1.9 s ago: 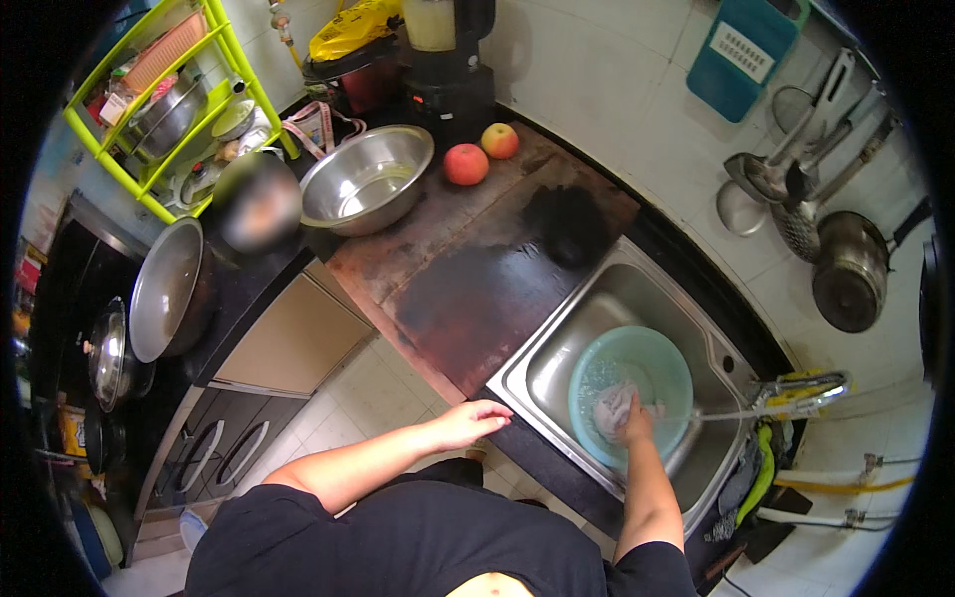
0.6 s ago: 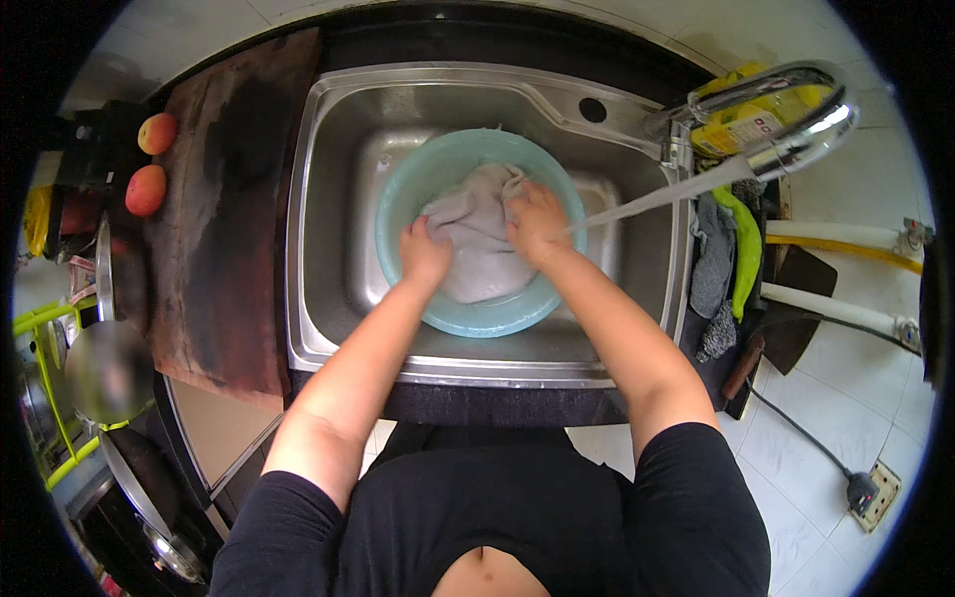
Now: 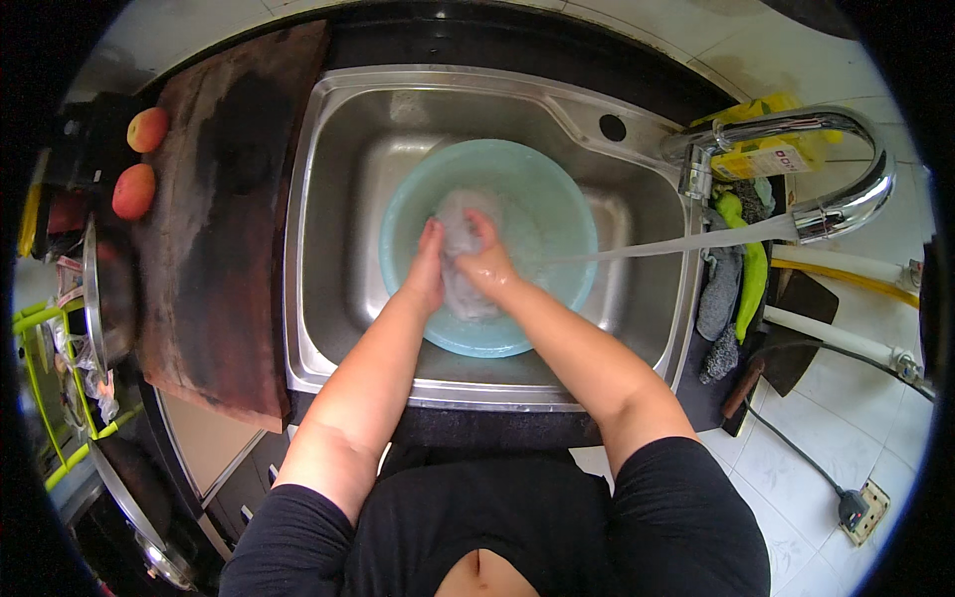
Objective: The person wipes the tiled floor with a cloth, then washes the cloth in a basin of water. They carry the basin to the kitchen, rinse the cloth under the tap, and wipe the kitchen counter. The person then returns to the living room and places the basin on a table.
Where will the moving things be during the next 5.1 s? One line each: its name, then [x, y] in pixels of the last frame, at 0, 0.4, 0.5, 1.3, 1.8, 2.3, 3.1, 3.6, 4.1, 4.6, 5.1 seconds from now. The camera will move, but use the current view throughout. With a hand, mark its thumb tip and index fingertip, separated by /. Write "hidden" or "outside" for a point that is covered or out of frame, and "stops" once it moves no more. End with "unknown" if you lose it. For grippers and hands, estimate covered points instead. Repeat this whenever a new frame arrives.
white cloth: [466, 251] [458, 265] [472, 260] [442, 253] [487, 252] [478, 243] [487, 236] [476, 255] [489, 238] [488, 239] [500, 255]
left hand: [435, 230]/[450, 226] [440, 235]/[469, 239] [450, 237]/[459, 240] [421, 220]/[456, 226] [457, 257]/[451, 234] [457, 218]/[440, 201] [456, 284]/[453, 249] [467, 259]/[459, 241] [446, 232]/[425, 206] [455, 267]/[467, 224] [494, 292]/[499, 248]
right hand: [459, 259]/[463, 221] [458, 272]/[458, 251] [488, 252]/[494, 231] [437, 288]/[429, 255] [518, 251]/[517, 231] [490, 242]/[507, 205] [493, 287]/[486, 264] [495, 257]/[505, 228] [569, 260]/[574, 249] [513, 290]/[515, 268] [543, 250]/[522, 258]

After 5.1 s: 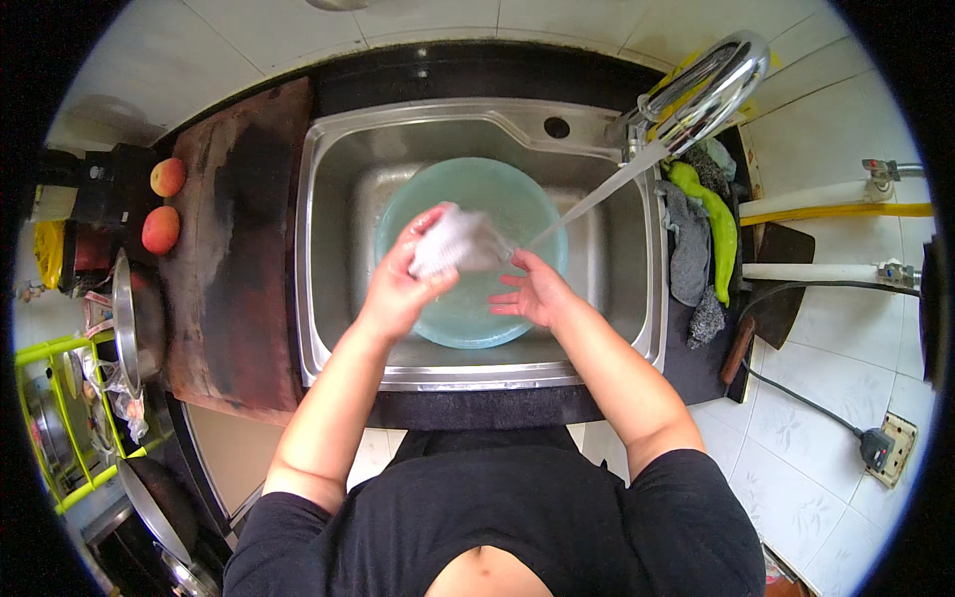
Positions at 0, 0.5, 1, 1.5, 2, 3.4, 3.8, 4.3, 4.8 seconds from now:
white cloth: [458, 243] [465, 271] [458, 283] [464, 268] [448, 305] [381, 318] [398, 296] [484, 253] [484, 253]
teal plastic basin: [472, 252] [472, 252] [472, 252] [472, 252] [472, 252] [406, 221] [470, 248] [483, 249] [453, 251]
left hand: [456, 273]/[458, 239] [404, 254]/[418, 234] [440, 270]/[444, 237] [439, 232]/[449, 234] [454, 265]/[468, 273] [311, 369]/[302, 361] [309, 311]/[318, 302] [406, 252]/[444, 248] [405, 290]/[421, 274]
right hand: [517, 248]/[505, 260] [493, 244]/[457, 246] [523, 246]/[459, 269] [485, 231]/[482, 233] [446, 312]/[457, 299] [506, 307]/[519, 326] [544, 269]/[546, 256] [563, 281]/[569, 282] [564, 280]/[569, 275]

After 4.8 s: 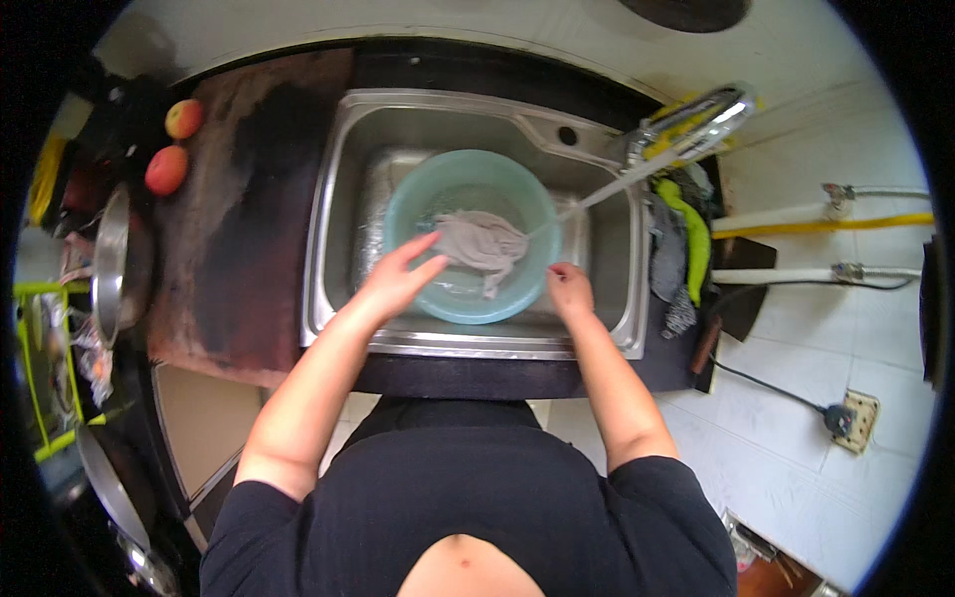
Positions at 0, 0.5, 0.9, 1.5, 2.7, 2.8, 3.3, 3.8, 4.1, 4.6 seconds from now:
gray-blue rag: [667, 251] [666, 230] [561, 289] [251, 257] [315, 92] [311, 99] [207, 328] [182, 549] [189, 549] outside
left hand: [429, 251]/[438, 243] [364, 323]/[375, 316] [367, 348]/[378, 333] [320, 478]/[324, 462] [227, 443]/[230, 433] [229, 440]/[231, 429] [242, 527]/[241, 516] outside outside outside
right hand: [554, 270]/[557, 267] [658, 240]/[666, 235] [594, 275]/[572, 248] [282, 299]/[272, 258] [315, 71]/[315, 58] [308, 92]/[312, 76] [226, 335]/[220, 320] [171, 539]/[161, 531] [211, 553]/[190, 547] outside

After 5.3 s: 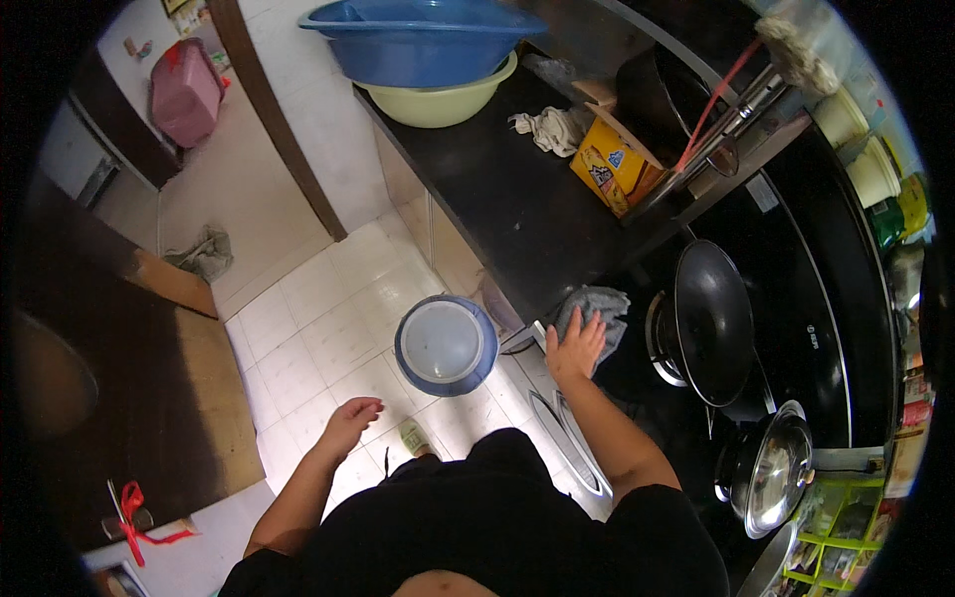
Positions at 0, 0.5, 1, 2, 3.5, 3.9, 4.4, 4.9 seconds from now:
gray-blue rag: [591, 321] [515, 172] [490, 224] [607, 269] [667, 588] [642, 539] [556, 407] [558, 256]
left hand: [377, 408]/[382, 403] [373, 385]/[378, 385] [375, 287]/[382, 292] [420, 291]/[422, 299] [573, 459]/[569, 456] [564, 461]/[565, 457] [423, 409]/[428, 402] [320, 370]/[329, 369]
right hand: [553, 328]/[581, 307] [482, 169]/[503, 153] [481, 255]/[484, 228] [575, 258]/[599, 254] [676, 580]/[675, 584] [667, 540]/[662, 535] [584, 396]/[572, 395] [549, 268]/[569, 253]

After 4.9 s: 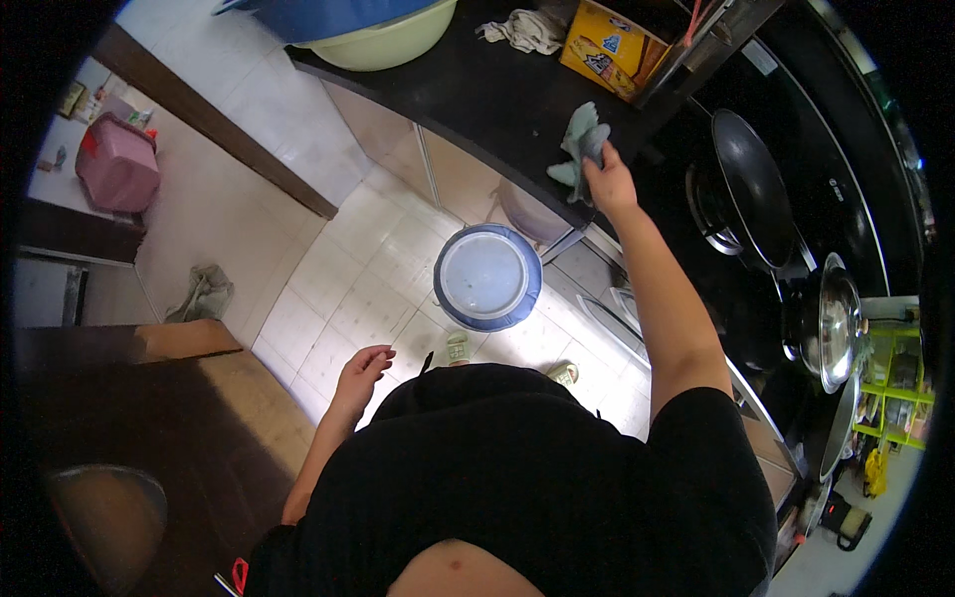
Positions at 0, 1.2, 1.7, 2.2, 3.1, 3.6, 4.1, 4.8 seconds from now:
gray-blue rag: [582, 151] [609, 167] stops
left hand: [383, 355]/[389, 349] [675, 258]/[680, 233] [725, 454]/[724, 446] [744, 502]/[742, 497] [696, 583]/[691, 580] outside outside outside
right hand: [585, 163]/[598, 144] [707, 449]/[703, 440] [694, 518]/[691, 510] [673, 559]/[668, 555] outside outside outside outside

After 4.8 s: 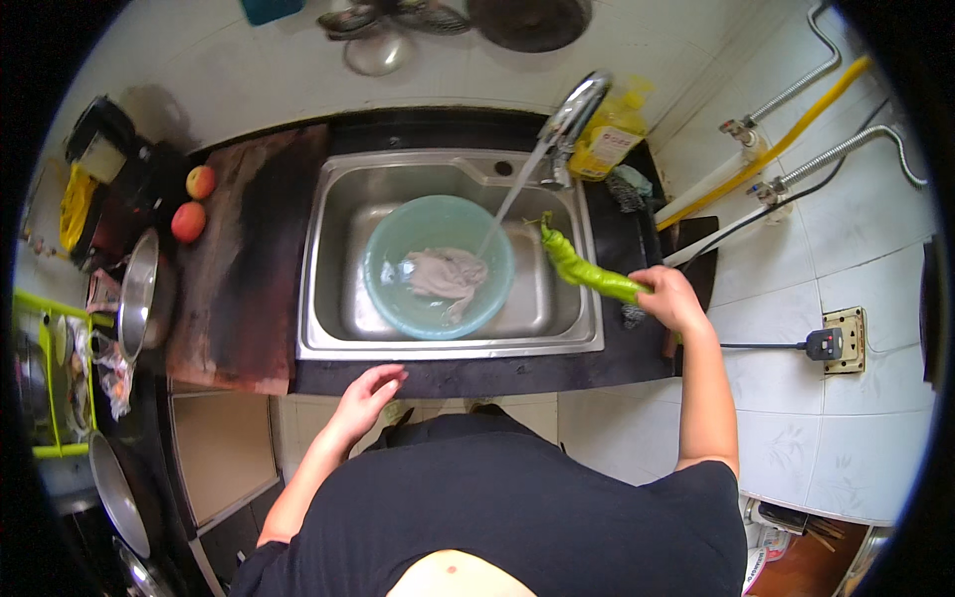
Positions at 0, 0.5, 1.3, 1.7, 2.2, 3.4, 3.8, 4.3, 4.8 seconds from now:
long green pepper: [586, 272] [282, 361] [176, 426] [100, 463] hidden hidden hidden hidden hidden
left hand: [396, 385]/[401, 370] [289, 362]/[297, 336] [188, 415]/[183, 406] [120, 454]/[120, 455] [53, 369]/[45, 374] [104, 332]/[88, 301] [237, 378]/[246, 361] [311, 367]/[323, 356] [358, 338]/[369, 329]
right hand: [641, 296]/[633, 278] [380, 365]/[369, 347] [273, 330]/[271, 340] [241, 322]/[240, 333] [163, 345]/[166, 352] [231, 359]/[232, 361] [375, 378]/[368, 378] [445, 361]/[435, 361] [489, 337]/[482, 336]

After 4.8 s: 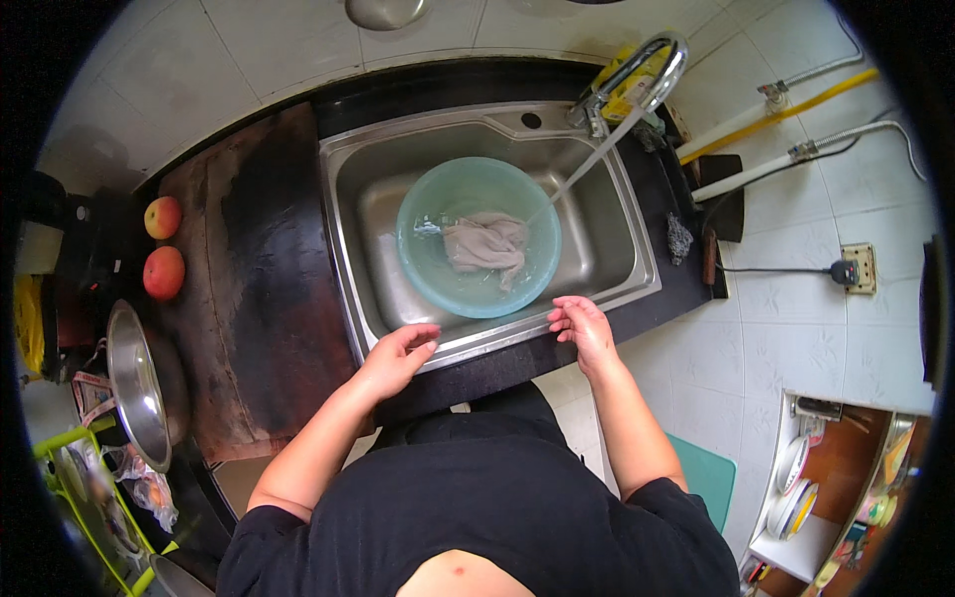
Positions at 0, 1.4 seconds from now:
left hand: [434, 345]/[436, 329] [419, 289]/[411, 287]
right hand: [567, 303]/[556, 302] [533, 237]/[528, 228]

